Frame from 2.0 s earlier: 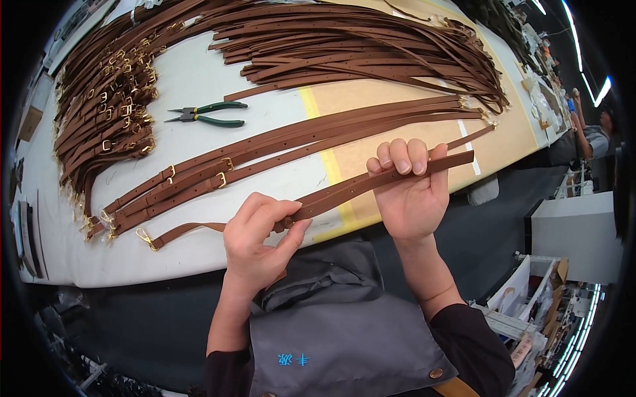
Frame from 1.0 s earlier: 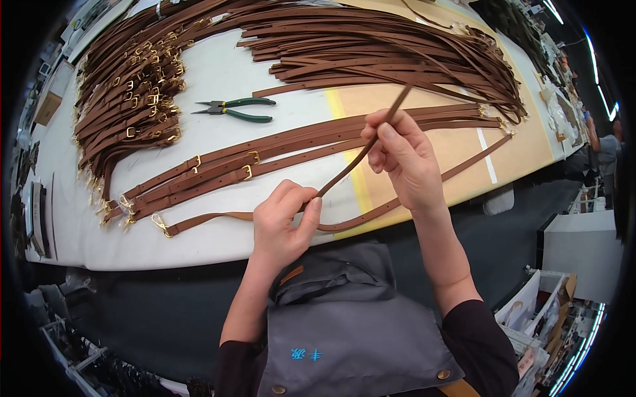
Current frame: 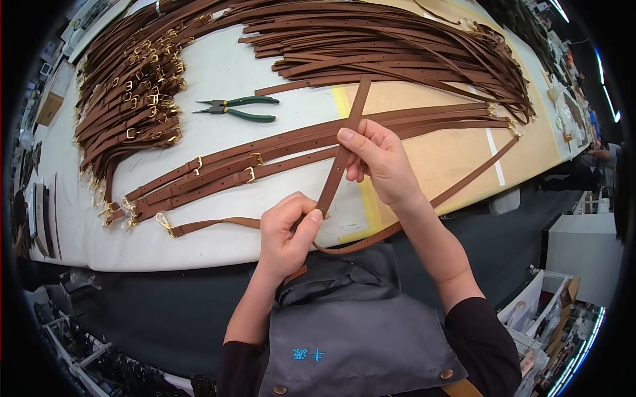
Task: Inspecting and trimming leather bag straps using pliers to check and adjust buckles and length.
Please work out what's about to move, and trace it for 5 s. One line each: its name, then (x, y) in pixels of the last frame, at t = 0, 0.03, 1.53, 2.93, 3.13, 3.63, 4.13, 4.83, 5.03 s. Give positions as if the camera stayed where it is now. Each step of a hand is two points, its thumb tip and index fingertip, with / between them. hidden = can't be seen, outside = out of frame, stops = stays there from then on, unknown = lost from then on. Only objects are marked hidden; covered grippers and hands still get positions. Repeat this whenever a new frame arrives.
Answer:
brown leather strap with gold buckle and clasps: (330, 189) (330, 188) (319, 184) (281, 147) (292, 145) (289, 147) (293, 153) (287, 163) (293, 167)
red and black thread snips: hidden hidden hidden hidden hidden hidden hidden (519, 198) (496, 155)
left hand: (317, 213)/(320, 219) (317, 214)/(320, 220) (314, 202)/(319, 206) (272, 167)/(280, 177) (282, 166)/(289, 175) (278, 169)/(285, 175) (285, 178)/(291, 181) (281, 180)/(288, 184) (286, 183)/(295, 186)
right hand: (344, 129)/(347, 145) (344, 130)/(347, 146) (339, 140)/(332, 137) (466, 179)/(468, 173) (447, 173)/(448, 165) (462, 178)/(462, 176) (450, 162)/(457, 152) (523, 211)/(521, 202) (497, 193)/(493, 187)

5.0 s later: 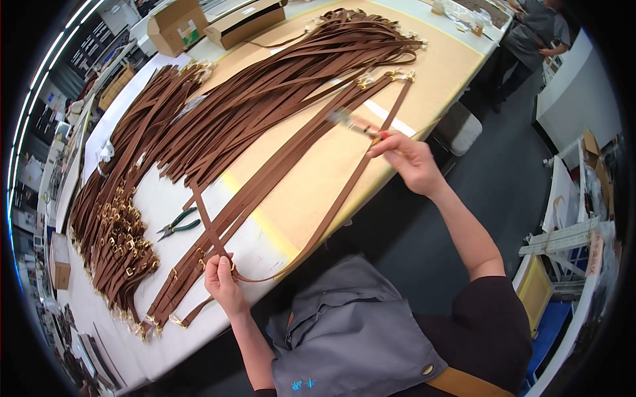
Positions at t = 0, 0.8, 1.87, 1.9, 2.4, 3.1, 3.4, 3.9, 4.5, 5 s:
brown leather strap with gold buckle and clasps: (219, 246) (260, 215) (304, 176) (303, 174) (305, 175) (297, 173) stops
red and black thread snips: (358, 126) (324, 167) (325, 173) (325, 173) (323, 176) stops
left hand: (220, 259)/(228, 258) (264, 230)/(267, 226) (308, 188)/(307, 187) (308, 188)/(307, 187) (308, 188)/(308, 187) (299, 185)/(300, 182) stops
right hand: (386, 153)/(377, 153) (328, 168)/(327, 168) (322, 181)/(328, 169) (322, 181)/(328, 170) (321, 183)/(328, 171) (313, 187)/(320, 175) (311, 185)/(317, 174) (312, 184)/(317, 175) stops

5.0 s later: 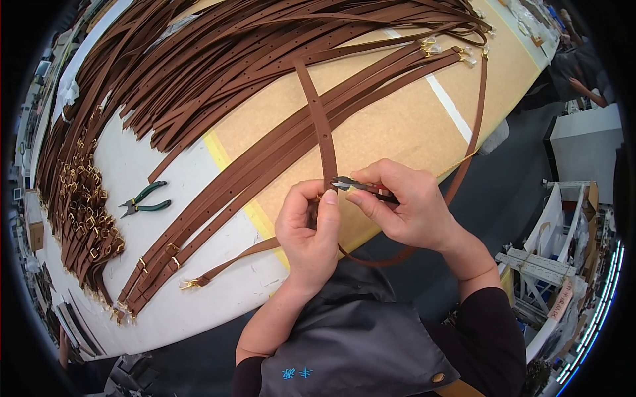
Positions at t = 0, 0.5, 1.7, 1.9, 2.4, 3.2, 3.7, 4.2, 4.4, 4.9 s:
brown leather strap with gold buckle and clasps: (330, 171) (329, 171) (332, 172) (333, 172) (337, 173) (361, 184) (345, 179) (343, 178) (345, 177) (335, 176)
red and black thread snips: (362, 187) (360, 186) (362, 186) (362, 187) (365, 187) (396, 145) (385, 169) (380, 180) (380, 180) (371, 179)
left hand: (331, 193)/(332, 186) (331, 193)/(332, 186) (328, 195)/(333, 187) (327, 194)/(333, 188) (330, 196)/(336, 191) (355, 211)/(351, 191) (350, 202)/(341, 177) (350, 201)/(341, 176) (352, 201)/(341, 176) (341, 198)/(331, 173)
right hand: (355, 197)/(360, 179) (356, 195)/(361, 181) (355, 199)/(358, 177) (354, 198)/(357, 177) (355, 199)/(357, 179) (370, 156)/(365, 163) (374, 182)/(385, 158) (372, 191)/(387, 170) (373, 192)/(390, 173) (362, 191)/(379, 170)

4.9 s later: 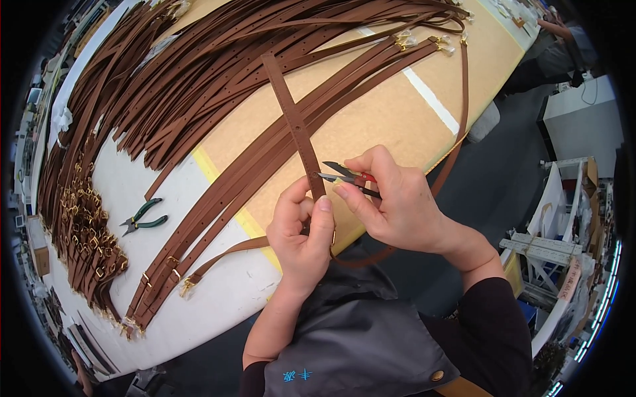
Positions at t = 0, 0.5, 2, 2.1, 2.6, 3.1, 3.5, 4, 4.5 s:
right hand: (343, 190)/(357, 168) (343, 193)/(358, 172) (341, 194)/(352, 182) (340, 194)/(348, 180) (347, 180)/(353, 172) (342, 193)/(352, 179) (344, 193)/(348, 175) (339, 195)/(349, 179) (340, 197)/(349, 181)

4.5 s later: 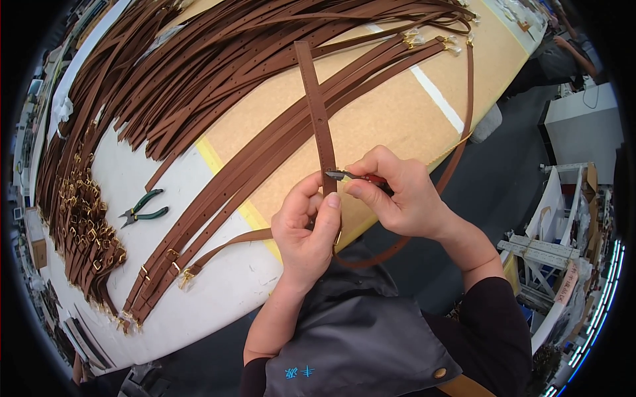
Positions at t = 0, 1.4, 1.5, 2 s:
brown leather strap with gold buckle and clasps: (328, 177) (184, 198) (142, 235) (122, 265)
red and black thread snips: (357, 178) (418, 172) hidden hidden
left hand: (332, 196)/(326, 170) (189, 205)/(180, 183) (132, 234)/(125, 208) (119, 269)/(114, 253)
right hand: (348, 191)/(357, 175) (419, 175)/(415, 168) (397, 160)/(389, 148) (371, 129)/(357, 113)

